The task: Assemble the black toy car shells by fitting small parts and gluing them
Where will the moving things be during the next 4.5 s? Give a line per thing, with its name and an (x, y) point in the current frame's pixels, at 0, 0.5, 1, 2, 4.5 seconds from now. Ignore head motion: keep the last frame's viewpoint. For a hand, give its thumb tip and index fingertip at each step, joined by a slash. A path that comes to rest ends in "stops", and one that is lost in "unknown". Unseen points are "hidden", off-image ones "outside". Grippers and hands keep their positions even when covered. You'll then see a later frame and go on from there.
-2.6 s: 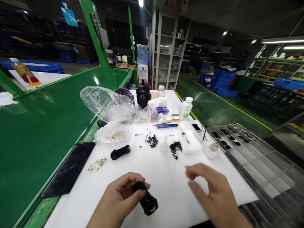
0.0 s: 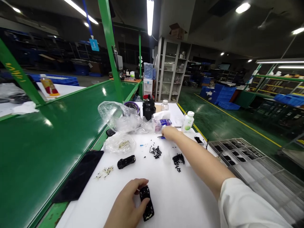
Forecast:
black toy car shell: (146, 203) (149, 202) (148, 200) (150, 203) (150, 209)
metal tweezers: (163, 136) (166, 147) (173, 168) (166, 173) (165, 179)
left hand: (145, 196)/(146, 182) (146, 194)/(147, 180) (152, 206)/(152, 195) (155, 212)/(153, 196) (159, 226)/(153, 207)
right hand: (162, 137)/(164, 135) (164, 137)/(163, 135) (173, 168)/(174, 171) (157, 180)/(155, 180) (154, 186)/(156, 191)

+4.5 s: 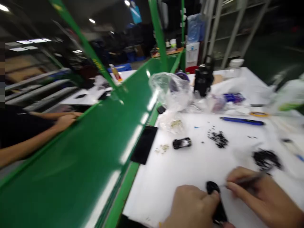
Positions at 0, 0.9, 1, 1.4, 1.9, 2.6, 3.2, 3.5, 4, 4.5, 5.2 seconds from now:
black toy car shell: (216, 201) (217, 196) stops
metal tweezers: (245, 181) (238, 170) (238, 170) (241, 172) (240, 170) (242, 172) (241, 173) (240, 172) stops
left hand: outside/(220, 202) (226, 210)/(220, 192) (227, 211)/(220, 192) stops
right hand: (225, 183)/(226, 189) (226, 179)/(223, 179) (226, 179)/(224, 181) (228, 179)/(225, 181) (227, 180)/(224, 182) (228, 179)/(225, 180) (228, 180)/(225, 182) stops

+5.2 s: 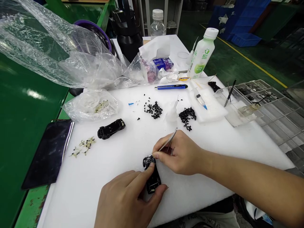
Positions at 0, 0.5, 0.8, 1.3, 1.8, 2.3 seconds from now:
black toy car shell: (152, 174) (152, 174) (152, 174) (151, 174) (150, 176) (146, 178)
metal tweezers: (166, 142) (167, 142) (166, 141) (167, 142) (187, 135) (244, 84)
left hand: (160, 183)/(154, 168) (160, 183)/(154, 169) (160, 182)/(154, 167) (158, 182)/(154, 168) (156, 189)/(154, 168) (151, 188)/(150, 151)
right hand: (156, 155)/(155, 159) (156, 155)/(154, 159) (156, 154)/(155, 158) (157, 155)/(155, 159) (170, 149)/(171, 157) (241, 84)/(219, 97)

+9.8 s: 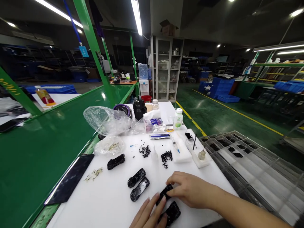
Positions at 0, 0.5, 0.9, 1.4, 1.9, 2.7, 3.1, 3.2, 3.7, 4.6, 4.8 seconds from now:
black toy car shell: (164, 194) (150, 198) (142, 205) stops
glue syringe with blue tip: (175, 145) (174, 137) (175, 134) (144, 156) (147, 158) (145, 160) stops
right hand: (174, 195)/(167, 198) (174, 140)/(174, 136) (176, 137)/(176, 133) (146, 154)/(140, 158) (150, 149)/(144, 169) (147, 151)/(143, 170) stops

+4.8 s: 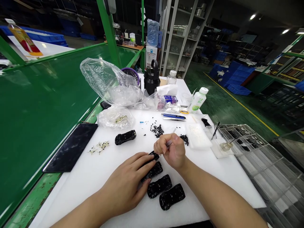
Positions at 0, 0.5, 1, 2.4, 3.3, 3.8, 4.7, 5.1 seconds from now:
black toy car shell: (151, 157) (151, 157) (151, 156) (151, 156) (150, 157) (151, 158) (151, 158) (144, 154)
glue syringe with blue tip: (168, 143) (170, 145) (170, 145) (169, 148) (174, 151) (174, 151) (171, 152) (254, 145)
left hand: (146, 177)/(158, 163) (147, 178)/(157, 163) (147, 177)/(158, 162) (147, 177)/(158, 162) (147, 178)/(159, 163) (148, 178)/(159, 164) (149, 178)/(159, 164) (147, 172)/(149, 159)
right hand: (172, 134)/(166, 153) (175, 136)/(168, 156) (173, 136)/(167, 157) (173, 137)/(166, 158) (182, 137)/(174, 163) (177, 140)/(174, 165) (170, 144)/(167, 166) (284, 132)/(272, 148)

